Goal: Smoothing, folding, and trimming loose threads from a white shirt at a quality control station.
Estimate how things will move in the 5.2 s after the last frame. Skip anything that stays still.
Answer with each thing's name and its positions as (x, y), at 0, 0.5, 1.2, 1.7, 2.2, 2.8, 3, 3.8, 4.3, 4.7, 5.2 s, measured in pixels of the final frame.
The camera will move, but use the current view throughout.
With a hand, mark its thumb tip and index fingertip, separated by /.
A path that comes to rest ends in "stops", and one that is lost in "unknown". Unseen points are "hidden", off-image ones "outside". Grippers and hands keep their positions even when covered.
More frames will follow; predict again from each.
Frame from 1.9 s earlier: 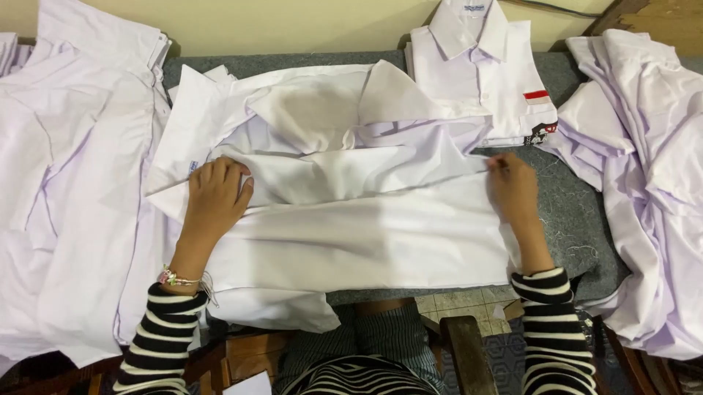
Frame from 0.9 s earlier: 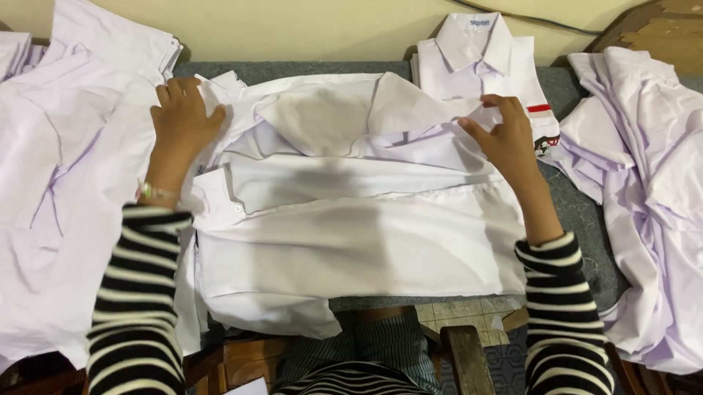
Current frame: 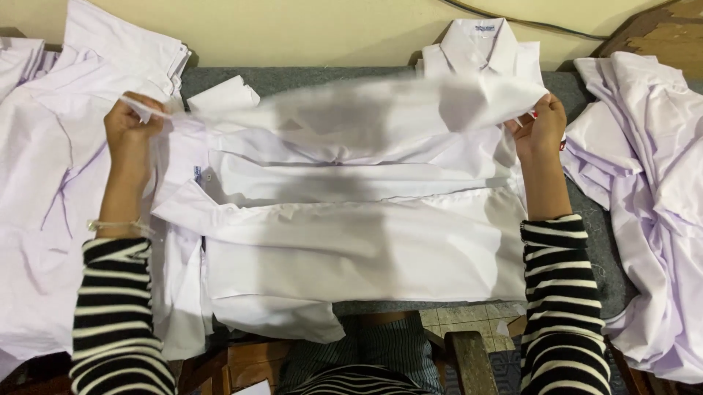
white short-sleeved shirt with pocket badge: (346, 197) (356, 213) (364, 212) (363, 211) (361, 207) (366, 203) (367, 201) (367, 197) stops
left hand: (166, 126)/(154, 109) (169, 209)/(178, 208) (276, 97)/(265, 102) (273, 96)/(272, 107) (266, 86)/(269, 92) (220, 56)/(223, 70) (226, 55)/(224, 72) (237, 65)/(230, 83) (350, 115)/(355, 97) (389, 146)/(394, 123) (388, 149)/(393, 124)
right hand: (545, 96)/(537, 95) (540, 131)/(552, 125) (534, 146)/(522, 156) (521, 118)/(523, 119) (500, 120)/(519, 96) (537, 87)/(542, 97) (532, 84)/(554, 111) (501, 69)/(523, 82) (422, 115)/(417, 106) (398, 158)/(399, 131) (481, 152)/(485, 122)

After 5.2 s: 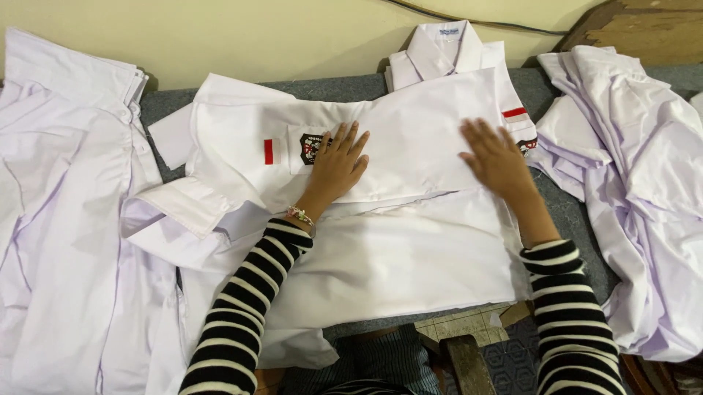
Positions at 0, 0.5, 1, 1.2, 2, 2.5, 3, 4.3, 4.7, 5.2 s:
left hand: (366, 160)/(369, 134) (364, 157)/(370, 135) (362, 157)/(369, 135) (362, 157)/(370, 135) (363, 158)/(370, 136) (364, 158)/(371, 136) (364, 159)/(371, 136) (361, 159)/(363, 154) (251, 262)/(254, 264) (223, 232)/(230, 216)
right hand: (459, 157)/(460, 126) (369, 180)/(364, 156) (422, 148)/(420, 124) (473, 137)/(470, 114) (443, 135)/(441, 112) (475, 136)/(482, 109) (523, 131)/(533, 108) (489, 184)/(501, 183) (482, 195)/(499, 190) (505, 188)/(512, 181)

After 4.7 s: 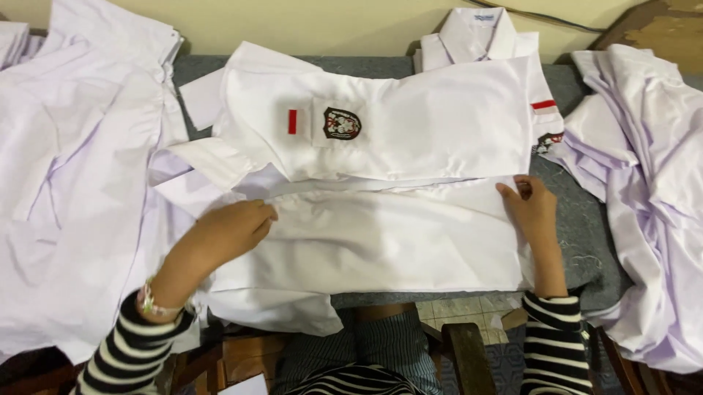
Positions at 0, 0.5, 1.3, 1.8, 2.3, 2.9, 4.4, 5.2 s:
left hand: (268, 222)/(270, 226) (242, 193)/(250, 180) (246, 139)/(264, 146) (227, 151)/(250, 156) (244, 174)/(244, 198) (265, 171)/(252, 189) (253, 142)/(239, 150) (245, 167)/(232, 175)
right hand: (499, 186)/(517, 182) (523, 181)/(531, 175) (527, 154)/(537, 157) (514, 160)/(528, 158) (517, 173)/(519, 171) (509, 160)/(526, 169) (508, 161)/(523, 167) (529, 158)/(531, 163)

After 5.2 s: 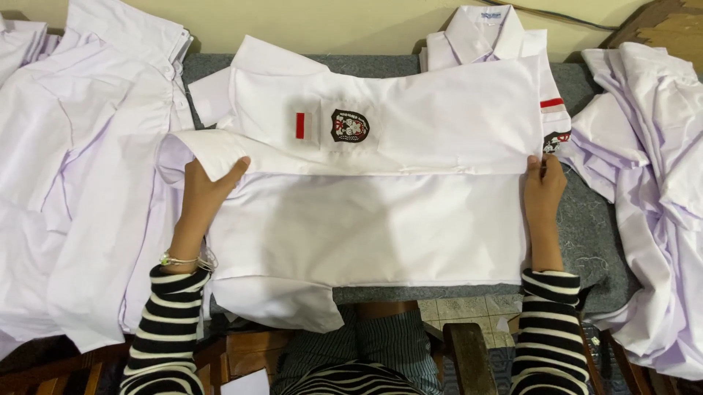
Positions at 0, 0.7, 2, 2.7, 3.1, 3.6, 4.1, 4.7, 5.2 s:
white short-sleeved shirt with pocket badge: (360, 179) (359, 177) (358, 180) (364, 181) (366, 178) (365, 180) (362, 171) (359, 166) (356, 159)
left hand: (247, 160)/(235, 168) (246, 176)/(223, 188) (271, 169)/(269, 139) (255, 53)/(235, 62) (254, 39)/(244, 53) (259, 47)/(261, 39) (264, 42)/(260, 10) outside/(262, 7) (286, 10)/(287, 12)
right hand: (535, 155)/(536, 161) (525, 152)/(554, 147) (531, 151)/(542, 151) (410, 73)/(408, 66) (334, 65)/(338, 66) (327, 55)/(338, 81) (323, 51)/(347, 33) (334, 49)/(352, 38) (309, 41)/(313, 22)

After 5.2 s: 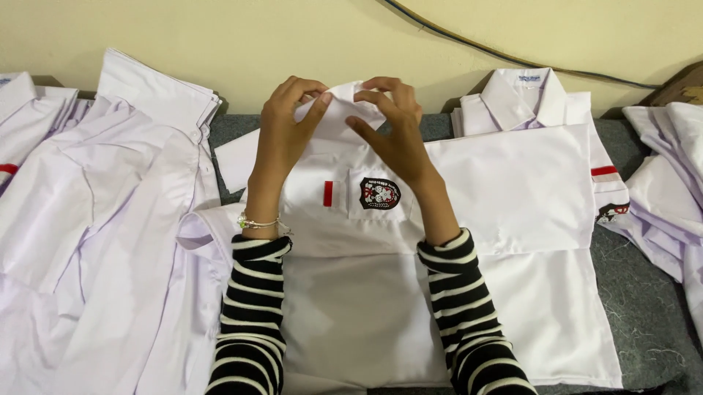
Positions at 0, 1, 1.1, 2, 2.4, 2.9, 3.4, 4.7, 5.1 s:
left hand: (327, 96)/(327, 96) (319, 85)/(322, 93) (319, 84)/(318, 88) (325, 141)/(320, 129) (320, 144)/(316, 130) stops
right hand: (348, 121)/(353, 103) (377, 124)/(381, 98) (380, 120)/(381, 102) (338, 149)/(327, 135) (330, 160)/(332, 142) (357, 174)/(357, 152) (445, 171)/(446, 146) (382, 229)/(378, 205) (434, 230)/(429, 202)

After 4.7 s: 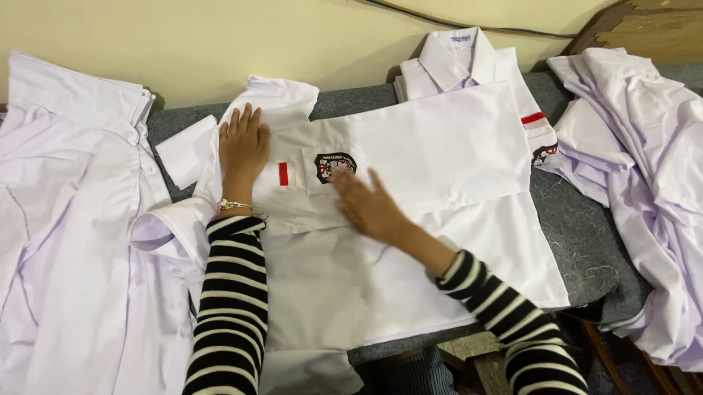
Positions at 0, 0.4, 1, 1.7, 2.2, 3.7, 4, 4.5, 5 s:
left hand: (265, 125)/(259, 110) (264, 125)/(259, 110) (264, 125)/(259, 110) (271, 174)/(250, 150) (239, 187)/(204, 174) (292, 265)/(286, 231) (291, 266)/(286, 231) (296, 274)/(296, 239) (410, 301)/(405, 263)
right hand: (342, 204)/(334, 182) (390, 198)/(383, 172) (479, 177)/(489, 144) (334, 194)/(324, 171) (351, 180)/(350, 155) (337, 293)/(326, 260) (372, 297)/(360, 265) (475, 274)/(473, 244) (427, 296)/(415, 268)

